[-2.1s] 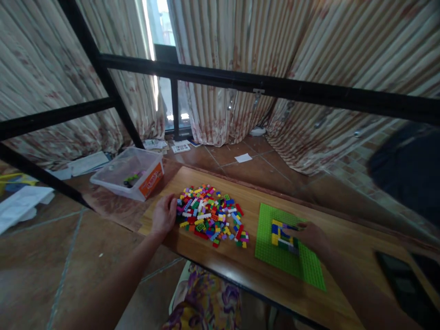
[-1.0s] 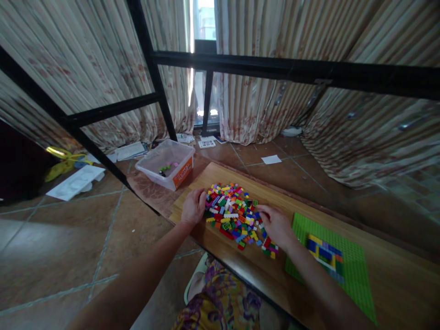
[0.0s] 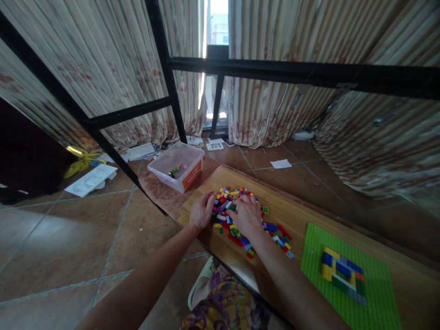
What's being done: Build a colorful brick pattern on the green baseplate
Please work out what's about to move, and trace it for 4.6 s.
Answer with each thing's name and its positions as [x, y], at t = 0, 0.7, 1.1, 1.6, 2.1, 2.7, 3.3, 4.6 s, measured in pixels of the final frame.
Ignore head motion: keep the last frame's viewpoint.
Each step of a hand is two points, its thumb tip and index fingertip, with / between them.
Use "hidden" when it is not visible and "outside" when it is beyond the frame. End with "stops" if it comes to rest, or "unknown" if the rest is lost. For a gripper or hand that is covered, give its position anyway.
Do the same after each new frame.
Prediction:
dark green brick: hidden [282, 236] [365, 284] [344, 265] [344, 270] [343, 269] [372, 272] [364, 275]
right hand: [228, 210]/[232, 206] [279, 241]/[280, 235] [372, 292]/[364, 281] [351, 276]/[339, 260] [346, 273]/[340, 268] [348, 275]/[341, 270] [369, 271]/[364, 265] [358, 271]/[361, 264]

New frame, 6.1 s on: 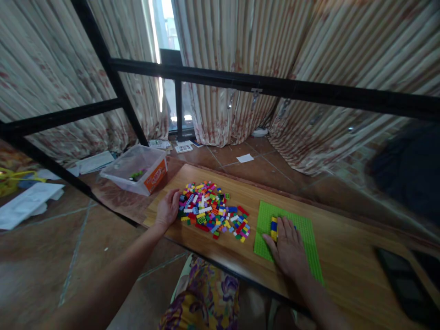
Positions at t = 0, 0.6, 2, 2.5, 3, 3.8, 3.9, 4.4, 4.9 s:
long red brick: [243, 211] [243, 211] [254, 209] [251, 207] [221, 227] [227, 214] [228, 209] [228, 206] hidden
small green brick: hidden hidden [255, 215] [246, 213] [217, 234] [212, 216] hidden hidden hidden
left hand: [178, 193]/[180, 191] [178, 193]/[180, 191] [179, 192]/[180, 190] [178, 193]/[180, 190] [216, 237]/[219, 233] [212, 217]/[213, 219] [209, 210]/[213, 211] [192, 198]/[195, 197] [189, 204]/[188, 204]
right hand: [264, 236]/[278, 219] [244, 218]/[241, 208] [255, 206]/[252, 205] [247, 208]/[250, 208] [221, 230]/[221, 231] [227, 219]/[226, 219] [230, 213]/[227, 213] [234, 211]/[229, 208] [230, 213]/[227, 212]

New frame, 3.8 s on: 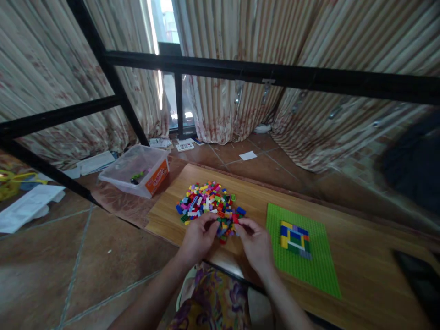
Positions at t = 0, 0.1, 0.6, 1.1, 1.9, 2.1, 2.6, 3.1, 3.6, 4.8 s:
long red brick: [235, 218] [236, 213] [235, 208] hidden hidden hidden hidden hidden hidden hidden
long light blue brick: hidden hidden hidden hidden [272, 240] [300, 228] [288, 221] stops
left hand: [220, 222]/[221, 224] [216, 214]/[220, 214] [197, 201]/[199, 199] [193, 207]/[192, 207] [268, 233]/[265, 248] [278, 222]/[283, 227] [279, 215]/[282, 218] [284, 217]/[285, 222] [283, 218]/[284, 223] [203, 224]/[207, 217]
right hand: [235, 224]/[234, 223] [238, 217]/[234, 216] [242, 214]/[236, 210] [238, 217]/[234, 215] [280, 245]/[274, 241] [310, 233]/[305, 232] [297, 224]/[292, 225] [297, 225]/[292, 226] [295, 226]/[292, 226] [294, 271]/[294, 254]

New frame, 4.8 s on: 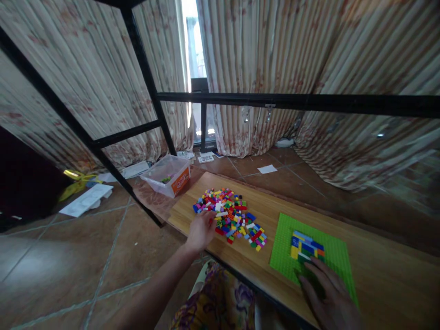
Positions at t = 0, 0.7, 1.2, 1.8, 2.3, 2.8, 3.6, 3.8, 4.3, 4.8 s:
white brick: hidden [230, 210] [314, 272] [325, 273] [321, 242] [316, 240] [321, 242] [317, 241] [315, 241] [318, 244]
left hand: [215, 221]/[218, 216] [226, 214]/[227, 217] [308, 282]/[311, 286] [278, 263]/[281, 263] [297, 230]/[301, 227] [309, 232]/[311, 238] [311, 235]/[310, 239] [311, 235]/[311, 239] [310, 236]/[308, 239] [304, 220]/[301, 229]
right hand: [304, 282]/[306, 266] [308, 278]/[308, 265] [309, 275]/[303, 269] [325, 274]/[318, 268] [328, 247]/[318, 245] [323, 245]/[315, 243] [328, 241]/[321, 242] [323, 242]/[318, 244] [320, 243]/[318, 245] [344, 247]/[333, 251]

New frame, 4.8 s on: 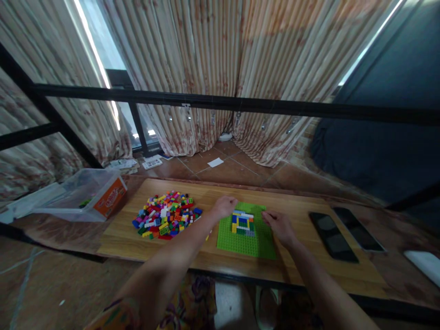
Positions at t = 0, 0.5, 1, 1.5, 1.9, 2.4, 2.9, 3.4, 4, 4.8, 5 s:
left hand: [237, 201]/[237, 210] [243, 212]/[243, 213] [234, 195]/[235, 201] [169, 229]/[175, 228] [139, 227]/[143, 224] [140, 225]/[142, 221] [143, 227]/[145, 221] stops
right hand: [263, 212]/[259, 217] [252, 213]/[252, 219] [262, 208]/[258, 214] [244, 213]/[240, 215] [214, 216]/[212, 216] [205, 214]/[203, 215] [185, 219]/[182, 219] [187, 225]/[183, 222] [186, 229]/[184, 230] [191, 227]/[188, 227] [185, 234]/[180, 236]

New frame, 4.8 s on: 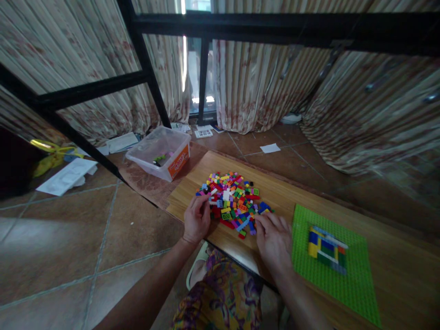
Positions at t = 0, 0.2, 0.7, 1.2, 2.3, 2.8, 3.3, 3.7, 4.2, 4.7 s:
white brick: hidden hidden hidden hidden hidden [280, 226] [279, 233] [276, 259] [236, 219] [245, 212]
left hand: [208, 203]/[211, 198] [208, 203]/[212, 198] [209, 203]/[212, 198] [208, 202]/[211, 197] [229, 188]/[228, 191] [273, 224]/[274, 230] [279, 230]/[278, 238] [277, 257]/[277, 266] [235, 219]/[237, 220] [245, 215]/[248, 212]
right hand: [258, 222]/[252, 219] [250, 227]/[242, 226] [248, 228]/[245, 226] [249, 225]/[247, 225] [259, 233]/[252, 231] [294, 238]/[288, 225] [282, 239]/[278, 225] [268, 256]/[258, 246] [272, 228]/[266, 219] [283, 221]/[276, 215]

